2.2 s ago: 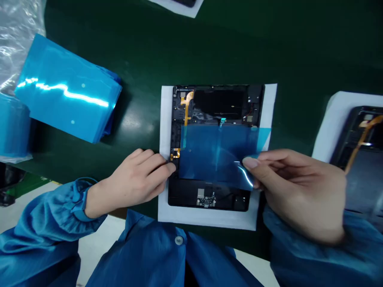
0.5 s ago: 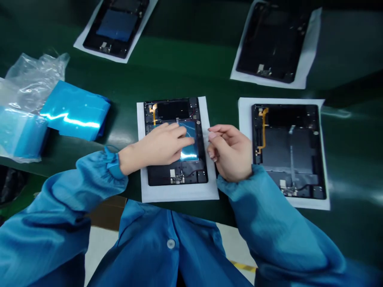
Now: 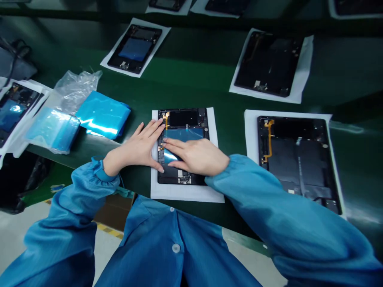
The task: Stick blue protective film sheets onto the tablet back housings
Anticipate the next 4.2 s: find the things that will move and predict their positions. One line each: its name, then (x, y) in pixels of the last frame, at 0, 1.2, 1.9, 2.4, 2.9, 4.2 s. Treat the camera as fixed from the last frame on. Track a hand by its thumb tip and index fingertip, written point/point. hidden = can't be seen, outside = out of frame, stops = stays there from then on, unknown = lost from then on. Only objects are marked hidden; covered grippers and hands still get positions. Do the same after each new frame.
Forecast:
black tablet housing on white sheet: (184, 146) (184, 146) (181, 146) (177, 149) (197, 110) (223, 50)
black tablet housing on white sheet: (268, 62) (268, 62) (268, 62) (268, 62) (268, 62) (190, 141)
blue protective film sheet: (183, 143) (184, 144) (183, 144) (176, 147) (193, 117) (223, 49)
left hand: (162, 170)/(164, 124) (165, 170)/(165, 124) (170, 135)/(168, 114) (168, 109)/(166, 112) (181, 48)/(175, 54) (157, 156)/(165, 155)
right hand: (169, 161)/(164, 147) (173, 181)/(172, 162) (201, 171)/(197, 160) (207, 160)/(206, 145) (236, 126)/(227, 134) (229, 148)/(222, 140)

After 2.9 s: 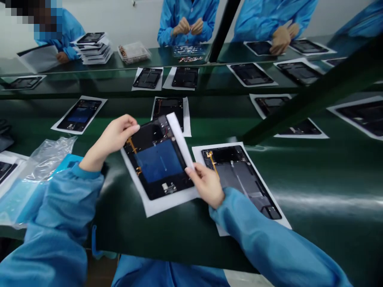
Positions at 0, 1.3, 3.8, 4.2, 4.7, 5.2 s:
black tablet housing on white sheet: (159, 157) (170, 111) stops
black tablet housing on white sheet: (169, 108) (154, 186) (157, 182) stops
blue protective film sheet: (159, 161) (170, 110) stops
blue protective film sheet: hidden hidden hidden (157, 204) (164, 182) (167, 184)
left hand: (135, 125)/(133, 126) (132, 204)/(142, 200) unknown
right hand: (187, 166)/(186, 171) (187, 185)/(181, 178) unknown

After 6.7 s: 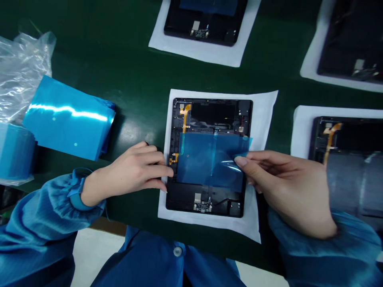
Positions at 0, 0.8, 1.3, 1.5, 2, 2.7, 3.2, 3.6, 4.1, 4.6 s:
black tablet housing on white sheet: (209, 157) (209, 157) (209, 157) (209, 157) (209, 157) (209, 157) (205, 153) (194, 158) (235, 96) (253, 58)
black tablet housing on white sheet: (354, 40) (354, 40) (354, 40) (354, 40) (354, 40) (354, 40) (354, 40) (354, 40) (354, 40) (221, 10)
blue protective film sheet: (212, 161) (205, 154) (200, 148) (196, 146) (193, 144) (194, 141) (188, 136) (179, 144) (211, 103) (233, 69)
left hand: (169, 188)/(169, 174) (182, 157)/(188, 154) (204, 153)/(216, 145) (176, 168)/(181, 121) unknown
right hand: (234, 159)/(235, 158) (243, 156)/(240, 149) (246, 160)/(234, 151) (193, 183)/(185, 159) (185, 172)/(184, 144) (215, 190)/(214, 166) (242, 178)/(232, 158) (231, 173)/(245, 147) (323, 119)/(289, 138) unknown

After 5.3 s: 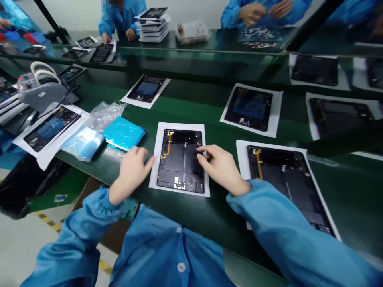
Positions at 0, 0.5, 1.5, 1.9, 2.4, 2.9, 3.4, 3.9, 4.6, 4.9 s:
blue protective film sheet: hidden (124, 133) (77, 220) (112, 203) (169, 173) (190, 160) stops
left hand: (152, 156)/(146, 157) (133, 135)/(129, 138) (78, 224)/(75, 230) (112, 223)/(123, 204) (164, 165)/(165, 160) (163, 162)/(164, 163) stops
right hand: (200, 155)/(197, 151) (195, 169)/(191, 166) (113, 181)/(113, 178) (111, 225)/(118, 218) (183, 173)/(183, 175) (197, 157)/(204, 163) (197, 158)/(204, 163) stops

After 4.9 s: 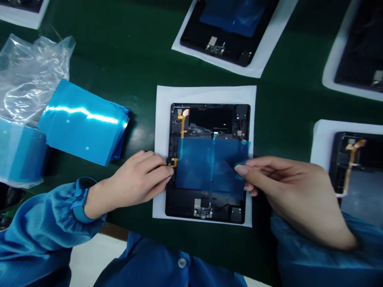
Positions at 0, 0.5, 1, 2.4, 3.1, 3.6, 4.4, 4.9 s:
black tablet housing on white sheet: (208, 162) (208, 162) (208, 162) (208, 162) (208, 162) (200, 162) outside outside
black tablet housing on white sheet: (362, 46) (362, 46) (362, 46) (362, 46) (362, 46) (362, 46) (362, 46) outside
blue protective film sheet: (211, 166) (213, 173) (214, 180) (223, 181) (217, 177) (204, 162) outside outside
left hand: (169, 175)/(171, 174) (196, 172)/(205, 167) (169, 189)/(175, 129) unknown
right hand: (231, 170)/(237, 169) (256, 154)/(253, 156) (188, 185)/(179, 160) (228, 199)/(214, 173) (181, 210)/(178, 173) (240, 154)/(227, 139) outside outside

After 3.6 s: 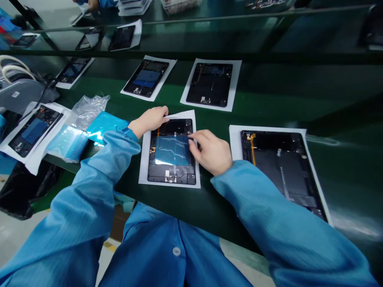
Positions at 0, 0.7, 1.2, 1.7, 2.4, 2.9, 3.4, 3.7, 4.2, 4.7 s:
black tablet housing on white sheet: (172, 151) (232, 80) (256, 87) (199, 104) stops
black tablet housing on white sheet: (209, 84) (209, 84) (198, 73) (175, 165) (172, 160) stops
blue protective film sheet: (172, 150) (235, 82) (257, 87) (200, 104) stops
blue protective film sheet: hidden hidden hidden hidden (108, 129) (109, 130) (92, 213) (99, 207) (92, 207) (95, 206)
light blue film backing liner: hidden hidden hidden hidden hidden hidden hidden hidden (102, 199) (116, 196)
left hand: (166, 119)/(166, 116) (177, 66)/(169, 67) (184, 78)/(179, 75) (148, 169)/(154, 171) (125, 140)/(118, 136) (110, 134)/(108, 138) (95, 224)/(94, 228) (99, 219)/(94, 225) (85, 217)/(79, 223) (93, 229)/(87, 234)
right hand: (187, 142)/(185, 138) (266, 81)/(253, 96) (269, 94)/(270, 95) (200, 145)/(199, 141) (190, 163)/(190, 157) (186, 159)/(185, 153) (92, 234)/(94, 220) (103, 221)/(103, 220) (106, 207)/(111, 204) (86, 230)/(93, 219)

